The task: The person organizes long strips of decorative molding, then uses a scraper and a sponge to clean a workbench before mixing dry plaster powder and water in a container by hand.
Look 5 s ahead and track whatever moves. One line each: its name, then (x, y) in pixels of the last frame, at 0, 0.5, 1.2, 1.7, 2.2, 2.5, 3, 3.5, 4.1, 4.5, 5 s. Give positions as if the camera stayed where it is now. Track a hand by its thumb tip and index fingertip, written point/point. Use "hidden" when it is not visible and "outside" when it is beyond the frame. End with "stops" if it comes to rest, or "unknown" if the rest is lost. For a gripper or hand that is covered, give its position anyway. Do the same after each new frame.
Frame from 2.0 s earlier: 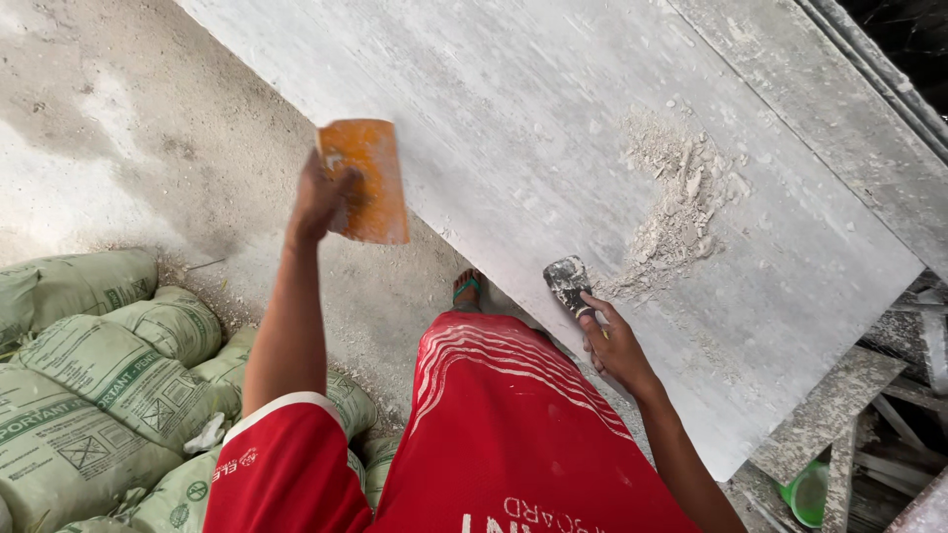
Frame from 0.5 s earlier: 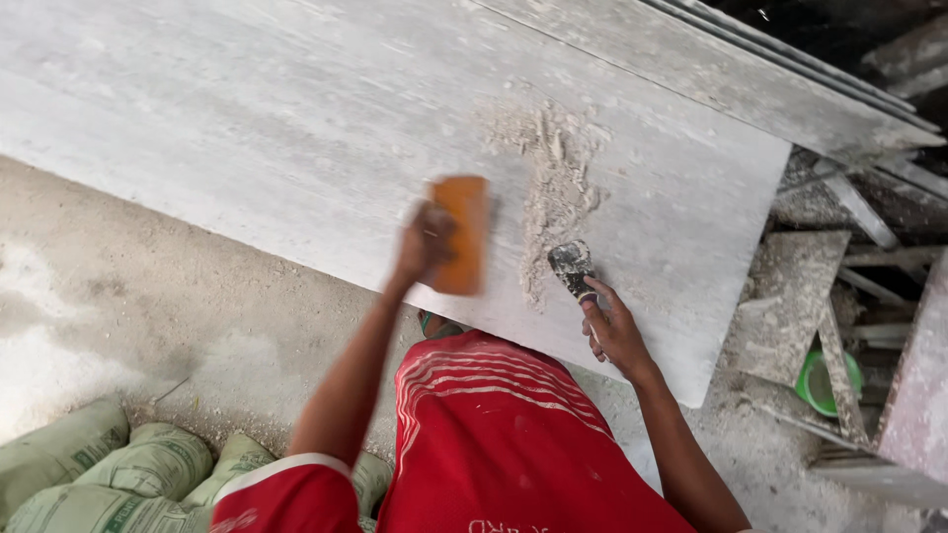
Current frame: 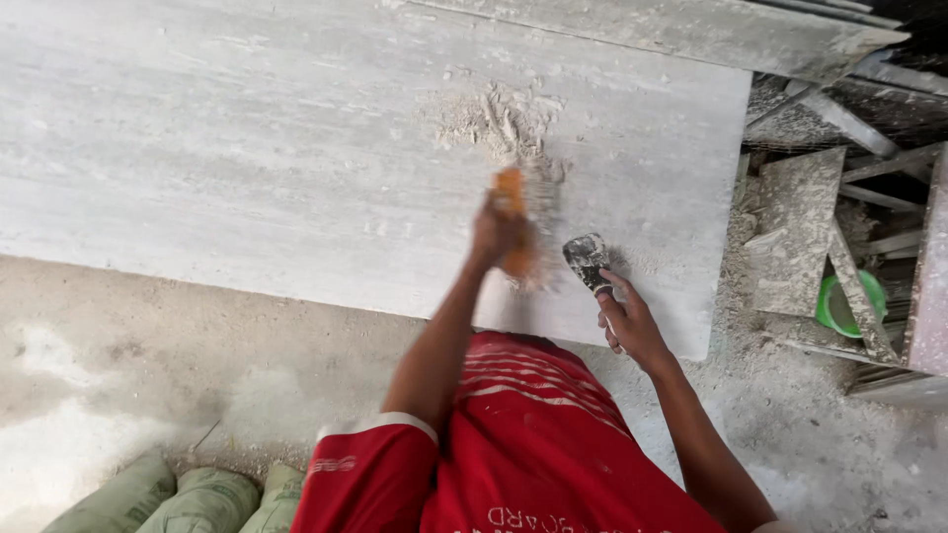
orange plastic scraper: (512, 222) (350, 251) (426, 183) (454, 188) (416, 198) (481, 209) (422, 115) (368, 58) (422, 153) (376, 173) (376, 173)
metal putty knife with purple handle: (594, 272) (620, 296) (667, 291) (644, 259) (639, 245) (626, 241) (632, 247) (667, 262) (613, 228) (509, 188) (511, 145)
left hand: (528, 218)/(503, 189) (365, 250)/(346, 239) (421, 168)/(411, 154) (461, 178)/(448, 148) (429, 192)/(420, 176) (481, 200)/(474, 174) (428, 94)/(404, 74) (374, 41)/(357, 20) (430, 143)/(396, 120) (510, 233)/(524, 196) (520, 174)/(525, 156)
right hand: (605, 304)/(606, 282) (629, 324)/(631, 304) (669, 320)/(676, 302) (648, 290)/(655, 269) (642, 279)/(649, 258) (630, 276)/(637, 255) (633, 282)/(641, 261) (664, 287)/(674, 270) (615, 267)/(623, 240) (512, 218)/(511, 206) (513, 175)/(525, 163)

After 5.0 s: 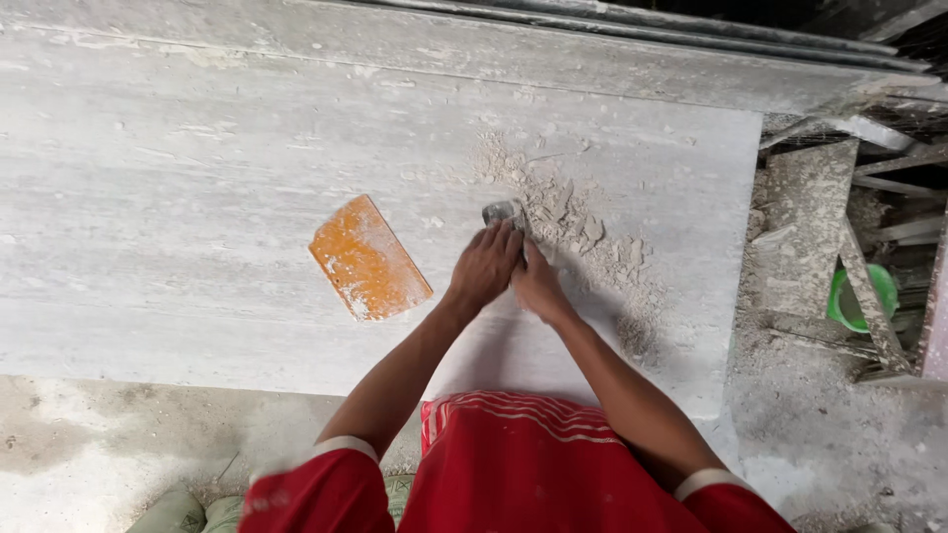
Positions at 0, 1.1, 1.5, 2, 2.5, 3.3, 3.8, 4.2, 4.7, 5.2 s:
orange plastic scraper: (369, 259) (369, 259) (369, 259) (369, 259) (369, 259) (369, 259) (369, 259) (393, 247) (468, 139) (581, 148)
metal putty knife with purple handle: (507, 224) (469, 202) (450, 198) (482, 224) (506, 212) (549, 186) (543, 283) (639, 291) (752, 364) (763, 375)
left hand: (519, 254)/(522, 234) (487, 235)/(483, 214) (463, 237)/(460, 219) (495, 261)/(498, 239) (519, 242)/(525, 227) (557, 212)/(568, 195) (402, 254)/(355, 246) (385, 245)/(339, 244) (464, 125)/(448, 110) (579, 136)/(561, 95)
right hand: (511, 262)/(523, 238) (476, 239)/(478, 220) (457, 237)/(458, 220) (492, 260)/(496, 246) (508, 248)/(518, 238) (545, 217)/(555, 208) (549, 321)/(549, 298) (625, 334)/(651, 306) (722, 385)/(756, 380) (726, 378)/(756, 394)

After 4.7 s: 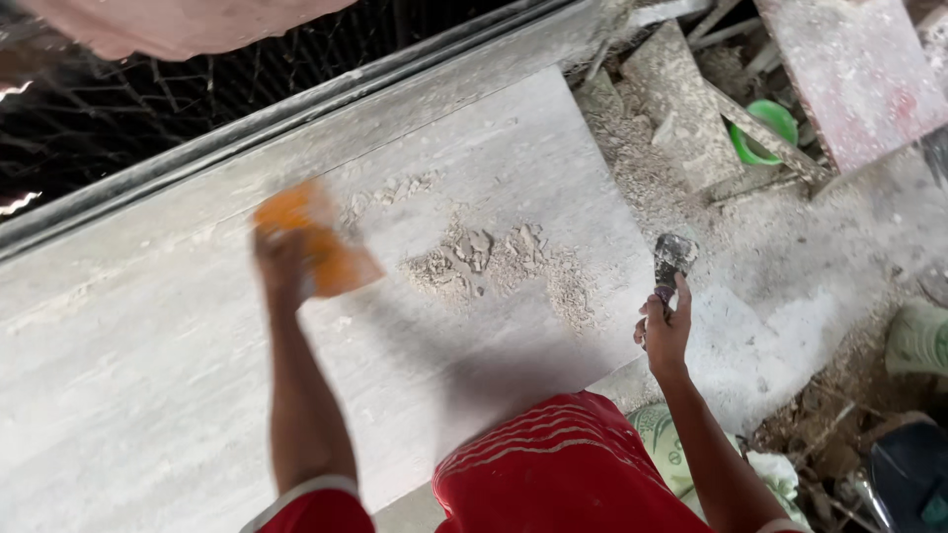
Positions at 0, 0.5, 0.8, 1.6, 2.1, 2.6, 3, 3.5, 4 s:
orange plastic scraper: (315, 240) (415, 189) (348, 317) (531, 164) (357, 345) (611, 160) (467, 326) (636, 203) (583, 350)
metal putty knife with purple handle: (670, 272) (688, 273) (697, 263) (681, 263) (692, 264) (699, 269) (700, 269) (710, 273) (754, 312)
left hand: (303, 232)/(282, 228) (400, 185)/(367, 159) (324, 314)/(296, 308) (513, 152)/(480, 132) (332, 340)/(318, 325) (596, 139)/(570, 110) (448, 318)/(423, 300) (615, 189)/(587, 164) (586, 361)/(591, 352)
right hand: (656, 305)/(682, 283) (661, 294)/(694, 291) (671, 278)/(676, 288) (659, 287)/(662, 297) (667, 280)/(671, 293) (670, 290)/(671, 299) (673, 285)/(673, 293) (681, 292)/(685, 291) (727, 322)/(723, 315)

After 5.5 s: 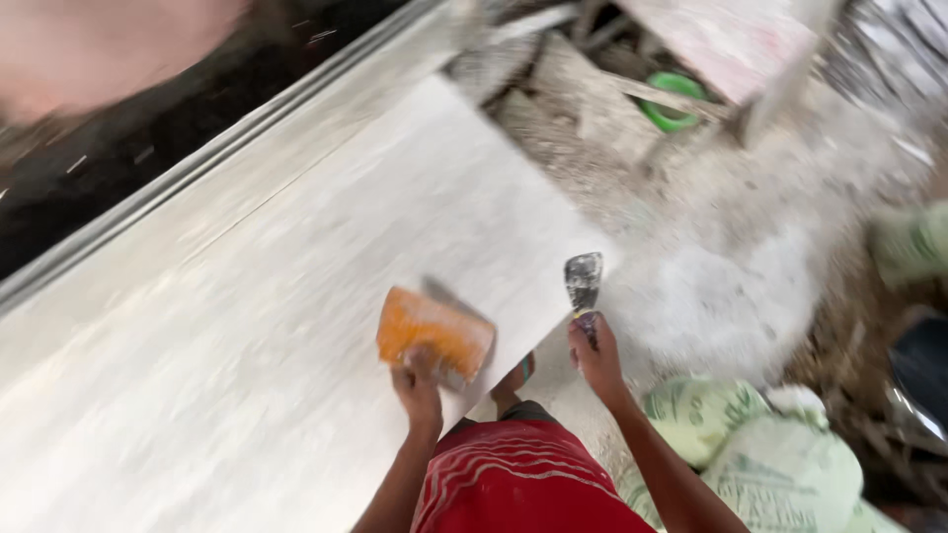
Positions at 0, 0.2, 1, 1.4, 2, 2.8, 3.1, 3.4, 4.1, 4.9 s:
orange plastic scraper: (436, 336) (330, 407) outside outside outside outside outside outside outside outside
metal putty knife with purple handle: (584, 293) (471, 331) outside outside outside outside outside outside outside outside
left hand: (414, 357)/(421, 378) (299, 439)/(315, 430) outside outside outside outside outside outside outside outside
right hand: (572, 334)/(573, 339) (454, 381)/(448, 370) outside outside outside outside outside outside outside outside

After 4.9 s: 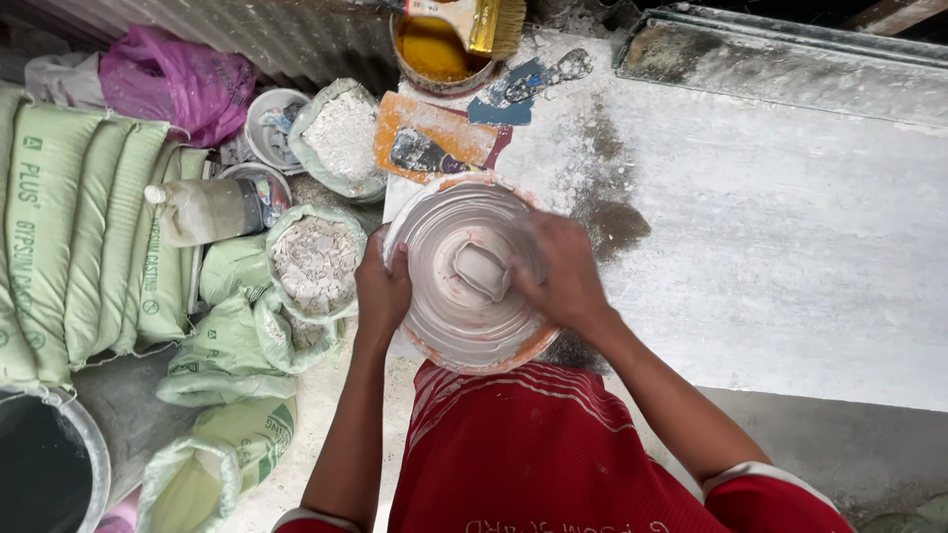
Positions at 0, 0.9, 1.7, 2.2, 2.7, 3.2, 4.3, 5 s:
left hand: (401, 252)/(394, 233) (460, 293)/(416, 250) (456, 272)/(435, 267) (462, 261)/(442, 247) (488, 284)/(440, 252) (498, 299)/(454, 270) (487, 244)/(483, 223) (470, 185)/(472, 177)
right hand: (513, 265)/(522, 227) (498, 286)/(497, 255) (482, 255)/(499, 244) (483, 254)/(465, 254) (497, 242)/(467, 267) (500, 290)/(481, 237) (494, 295)/(505, 261) (486, 301)/(503, 241)

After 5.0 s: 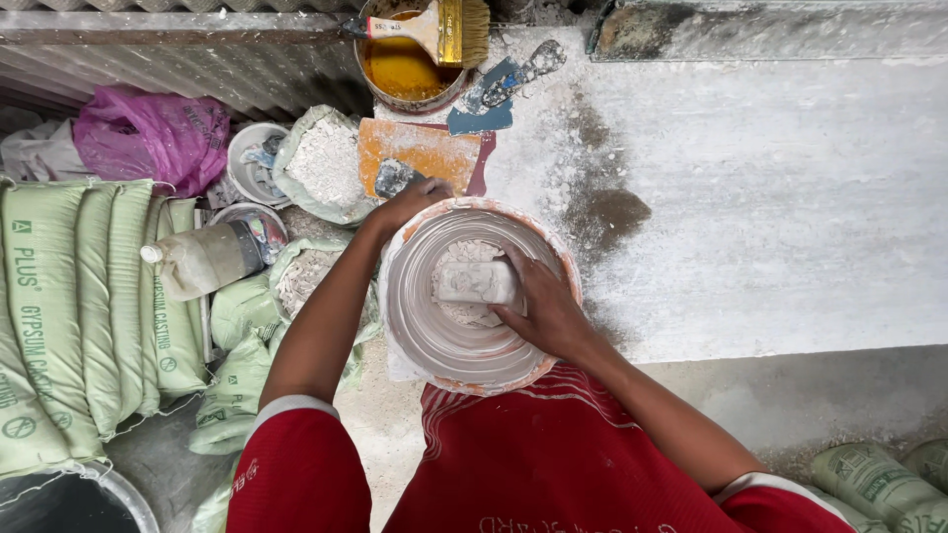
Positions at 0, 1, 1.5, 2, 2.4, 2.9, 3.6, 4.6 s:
metal putty knife with purple handle: (406, 181) (443, 332) (394, 356) (456, 343) (386, 343) (341, 316) hidden hidden
plaster-coated orange bucket: (480, 296) (480, 296) (480, 296) (480, 296) (480, 296) (480, 296) (470, 285) (513, 322)
small white plastic scoop: (480, 281) (476, 281) (481, 280) (479, 294) (509, 224) (523, 191) (520, 186) hidden
left hand: (460, 200)/(461, 189) (452, 392)/(423, 366) (472, 423)/(432, 393) (503, 399)/(467, 386) (440, 399)/(419, 379) (358, 367)/(376, 369) (402, 287)/(391, 260) (462, 334)/(466, 361)
right hand: (496, 316)/(502, 254) (493, 308)/(497, 249) (502, 307)/(494, 255) (511, 304)/(494, 264) (540, 202)/(520, 223) (549, 177)/(540, 197) (559, 289)/(545, 287) (539, 324)/(530, 341)

